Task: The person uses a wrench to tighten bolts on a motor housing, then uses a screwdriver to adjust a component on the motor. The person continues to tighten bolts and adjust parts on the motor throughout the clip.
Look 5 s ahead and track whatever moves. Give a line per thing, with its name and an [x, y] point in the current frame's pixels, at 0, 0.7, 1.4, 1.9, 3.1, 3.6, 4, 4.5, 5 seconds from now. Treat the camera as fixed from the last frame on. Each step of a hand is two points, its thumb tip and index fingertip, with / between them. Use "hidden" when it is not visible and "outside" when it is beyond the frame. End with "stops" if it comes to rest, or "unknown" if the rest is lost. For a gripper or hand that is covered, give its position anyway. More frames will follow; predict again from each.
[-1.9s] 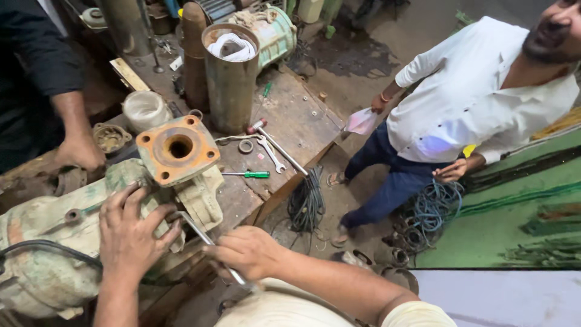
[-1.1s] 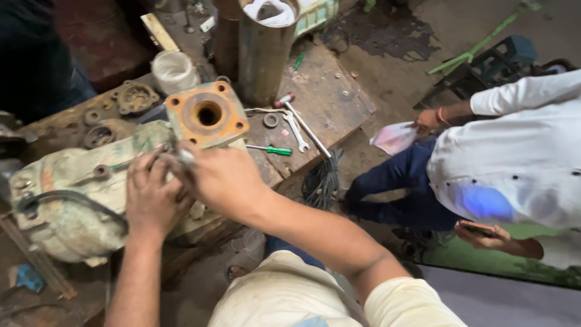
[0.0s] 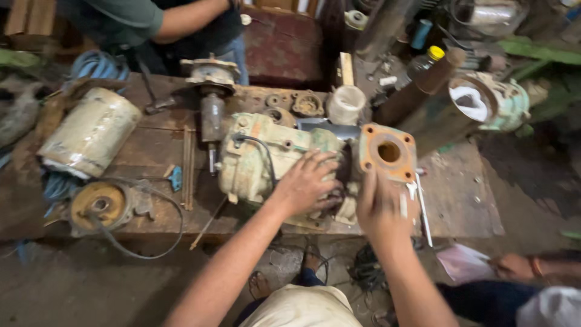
long silver offset ring wrench: hidden [348, 246] [354, 248] [391, 170] hidden hidden hidden [351, 161] [355, 158]
right hand: [369, 174]/[368, 181] [344, 256]/[345, 251] [341, 239]/[352, 220] [370, 156]/[368, 153] [361, 206]/[344, 182] [341, 183]/[329, 162] [374, 165]/[354, 145] [372, 155]/[361, 129] [372, 147]/[361, 132]

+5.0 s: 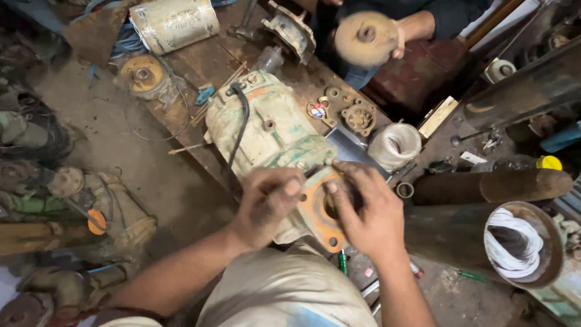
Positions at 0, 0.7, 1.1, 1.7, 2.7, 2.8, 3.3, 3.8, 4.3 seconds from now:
long silver offset ring wrench: [295, 179] [238, 208] [257, 229] [245, 240] hidden hidden [231, 233] [234, 240] [231, 257]
left hand: [296, 185]/[287, 202] [196, 220]/[228, 235] [231, 289]/[251, 268] [233, 282]/[241, 260] [326, 143]/[312, 166] [304, 138]/[302, 155] [185, 235]/[211, 249] [193, 275]/[224, 263] [197, 320]/[214, 290]

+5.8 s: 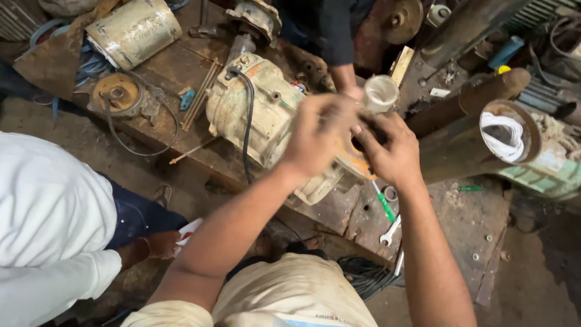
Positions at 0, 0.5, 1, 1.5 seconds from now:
long silver offset ring wrench: hidden [281, 202] [274, 213] [269, 212]
left hand: [350, 105]/[348, 127] [272, 223]/[275, 225] [273, 258]/[268, 245] [266, 265]/[265, 243]

